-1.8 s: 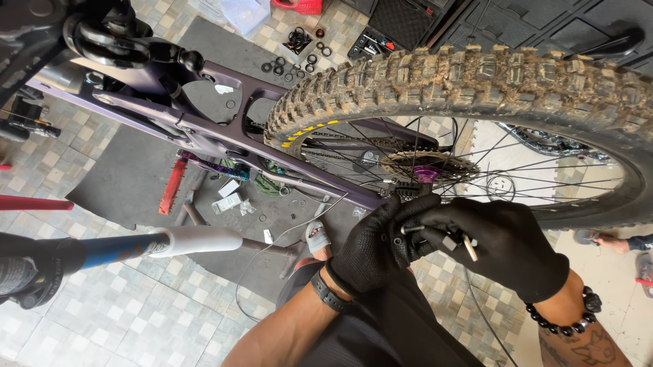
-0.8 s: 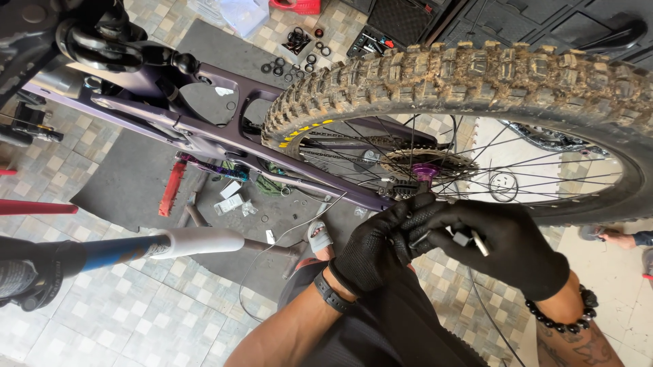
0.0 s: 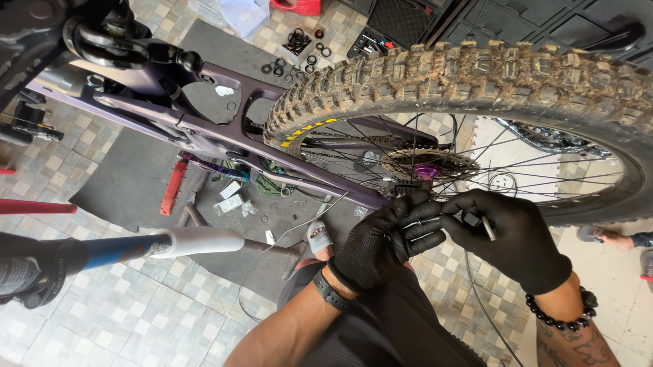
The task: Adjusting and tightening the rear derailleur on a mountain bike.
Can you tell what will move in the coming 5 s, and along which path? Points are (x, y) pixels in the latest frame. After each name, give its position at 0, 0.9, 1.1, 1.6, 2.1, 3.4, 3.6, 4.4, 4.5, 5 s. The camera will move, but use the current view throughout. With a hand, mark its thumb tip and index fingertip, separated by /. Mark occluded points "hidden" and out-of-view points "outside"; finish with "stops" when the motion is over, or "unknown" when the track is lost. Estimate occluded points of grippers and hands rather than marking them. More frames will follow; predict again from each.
silver hex key: (488, 228) (480, 221) (489, 217) (461, 225) (451, 227) (433, 250) (428, 258) (449, 258) (450, 256) (474, 222)
black caliper mount adapter: (470, 218) (463, 208) (471, 204) hidden hidden (411, 240) (407, 244) (470, 191) (475, 189) hidden
caliper mounting bolt: (428, 220) (431, 221) (436, 218) (417, 227) (414, 230) (397, 229) (395, 232) (436, 202) (437, 199) (425, 212)
left hand: (392, 210)/(424, 194) (393, 203)/(420, 196) (394, 204)/(419, 197) (399, 209)/(425, 197) (403, 212)/(422, 205) (376, 187)/(423, 187) (374, 186)/(422, 186) (380, 192)/(416, 193) (383, 197)/(412, 200) (406, 217)/(420, 225)
right hand: (447, 226)/(449, 213) (444, 222)/(450, 211) (452, 219)/(454, 208) (432, 215)/(443, 201) (418, 218)/(424, 198) (407, 234)/(413, 216) (401, 237)/(404, 225) (447, 203)/(452, 213) (450, 202)/(456, 213) (431, 225)/(432, 211)

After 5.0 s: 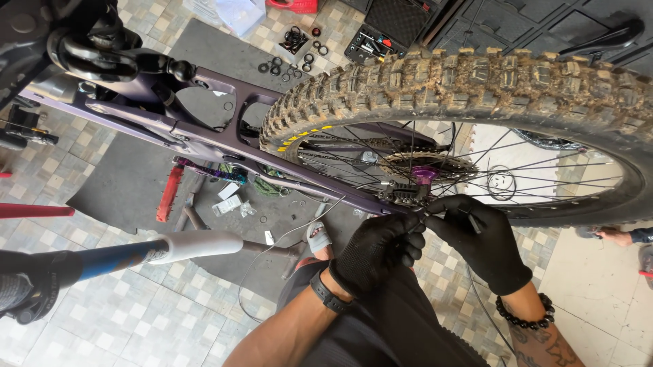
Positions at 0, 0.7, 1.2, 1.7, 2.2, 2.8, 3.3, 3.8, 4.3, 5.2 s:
silver hex key: (473, 223) (469, 226) (441, 208) (409, 202) (421, 217) (410, 262) (416, 261) (430, 266) (416, 267) (423, 274)
black caliper mount adapter: hidden hidden hidden hidden hidden (387, 247) (401, 251) (416, 255) (397, 256) (404, 264)
caliper mounting bolt: (424, 213) (417, 218) (398, 191) hidden hidden hidden hidden hidden hidden hidden
small metal washer: hidden hidden hidden hidden hidden (363, 236) (364, 237) (365, 236) (366, 239) (371, 248)
left hand: (405, 219)/(419, 226) (406, 219)/(415, 227) (367, 207)/(388, 219) (360, 207)/(378, 217) (354, 204)/(385, 208) (355, 196)/(403, 194) (351, 196)/(405, 192) (351, 195)/(409, 187) (348, 197)/(409, 187) (342, 190)/(409, 182)
right hand: (430, 226)/(432, 212) (422, 229)/(423, 215) (401, 200)/(403, 186) (383, 195)/(385, 183) (386, 206)/(391, 182) (381, 251)/(380, 228) (397, 251)/(390, 231) (386, 251)/(389, 236) (376, 255)/(374, 224) (385, 264)/(379, 234)

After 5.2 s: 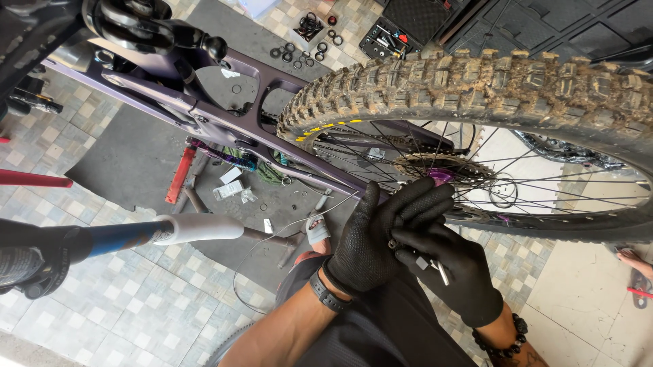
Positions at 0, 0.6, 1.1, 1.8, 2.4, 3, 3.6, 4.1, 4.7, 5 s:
silver hex key: (442, 273) (443, 276) (466, 286) (430, 276) (429, 267) (426, 267) (427, 268) (432, 266) (454, 244) (466, 232)
black finned brake caliper: hidden hidden (421, 195) (430, 192) (441, 180) (444, 193) (442, 194) (439, 192) (442, 208) (449, 210)
black caliper mount adapter: (422, 262) (423, 265) (510, 257) (464, 237) (463, 229) (470, 225) (469, 226) (476, 227) hidden hidden
left hand: (368, 182)/(434, 180) (371, 187)/(441, 186) (372, 205)/(392, 227) (420, 206)/(426, 167) (441, 187)/(433, 164) (437, 205)/(435, 179) (435, 206)/(430, 180) (434, 206)/(426, 178) (432, 215)/(428, 192) (427, 220)/(436, 199)
right hand: (401, 260)/(399, 230) (399, 261)/(400, 240) (471, 247)/(468, 241) (437, 229)/(427, 226) (437, 216)/(433, 224) (449, 216)/(433, 205) (446, 222)/(434, 204) (451, 223)/(438, 215) (453, 221)/(458, 207) (445, 226)/(444, 206)

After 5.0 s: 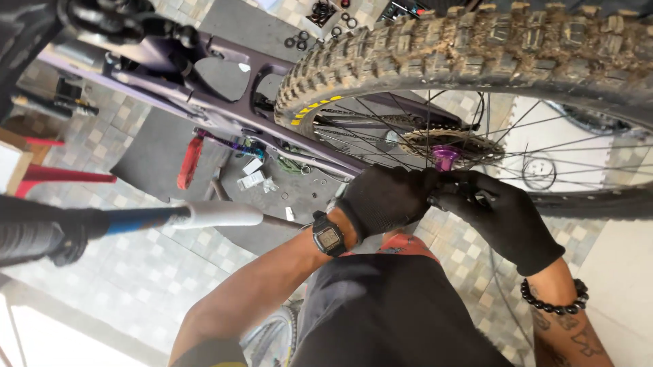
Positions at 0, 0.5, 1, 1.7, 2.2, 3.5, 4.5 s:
silver hex key: (468, 208) (489, 183) (501, 172) (512, 161) (505, 161) (515, 161) (508, 162)
black finned brake caliper: (447, 186) (461, 189) (472, 194) (472, 180) (468, 182) (476, 184) (469, 184)
left hand: (424, 197)/(433, 176) (441, 197)/(446, 181) (462, 207)/(466, 183) (372, 237)/(378, 220) (390, 221)/(383, 206) (418, 184)/(421, 169) (412, 183)/(420, 171)
right hand: (445, 203)/(445, 183) (459, 219)/(438, 160) (480, 218)/(441, 168) (491, 209)/(448, 160) (486, 208)/(446, 160) (495, 209)/(450, 161) (490, 210)/(445, 163)

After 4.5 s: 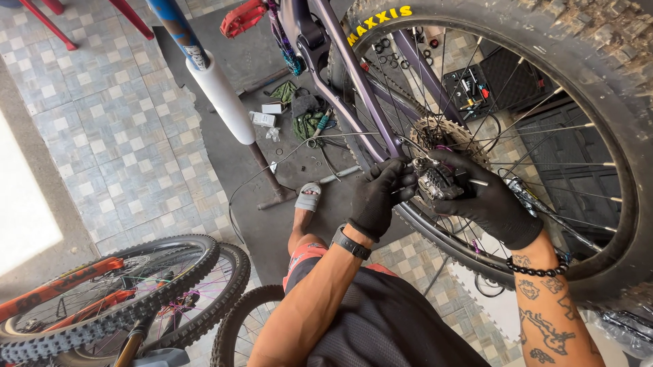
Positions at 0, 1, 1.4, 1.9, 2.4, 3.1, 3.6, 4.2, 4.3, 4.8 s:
silver hex key: (477, 181) (477, 182) (477, 184) (476, 185) (450, 208) (451, 224) (435, 218) stops
black finned brake caliper: (438, 180) (437, 181) (437, 182) (438, 183) (421, 195) (404, 202) (400, 204) (395, 212) (396, 214) (404, 210)
left hand: (394, 164)/(406, 162) (398, 168)/(410, 161) (403, 167)/(413, 158) (404, 165)/(416, 159) (417, 198)/(413, 170) (393, 219)/(398, 172) (387, 219)/(400, 175) (382, 223)/(400, 180) (384, 224)/(400, 180) (398, 226)/(404, 180)
right hand: (437, 211)/(432, 156) (437, 210)/(433, 156) (437, 212)/(432, 158) (437, 211)/(432, 159) (412, 225)/(415, 168) (408, 234)/(425, 188) (416, 207)/(407, 203) (408, 206)/(404, 194) (407, 207)/(404, 195) (408, 212)/(406, 196)

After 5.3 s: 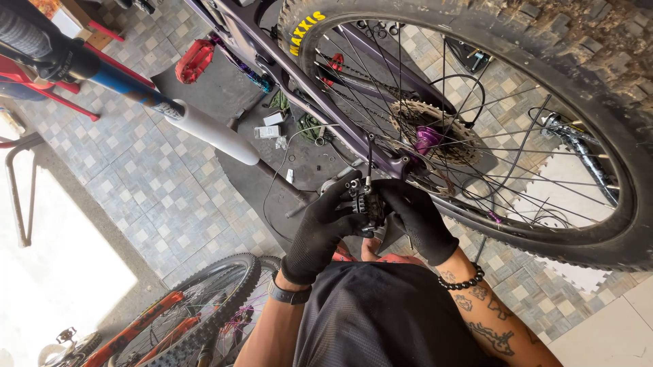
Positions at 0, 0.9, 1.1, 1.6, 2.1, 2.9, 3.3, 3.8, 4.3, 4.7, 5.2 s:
silver hex key: (401, 203) (405, 202) (404, 202) (407, 179) (411, 152) (421, 153) (381, 127) (368, 120) (377, 123) (371, 116) (386, 114)
black finned brake caliper: (368, 205) (365, 209) (370, 210) (381, 166) (380, 154) (380, 153) (377, 154) (376, 147) (369, 140) (372, 134) (369, 135)
left hand: (353, 226)/(356, 175) (339, 187)/(357, 181) (345, 184)/(361, 182) (352, 148)/(366, 148) (371, 157)/(365, 143) (390, 163)/(368, 134) (384, 160)/(360, 135) (385, 151)/(359, 139) (381, 140)/(359, 132) (385, 134)/(353, 131) (379, 134)/(353, 129)
right hand: (386, 199)/(373, 187) (383, 204)/(371, 188) (386, 202)/(374, 188) (390, 160)/(386, 155) (383, 147)/(388, 141) (388, 153)/(401, 144) (372, 121)/(367, 121) (373, 106)/(369, 111) (383, 104)/(381, 112) (377, 100)/(373, 101) (388, 111)/(370, 97)

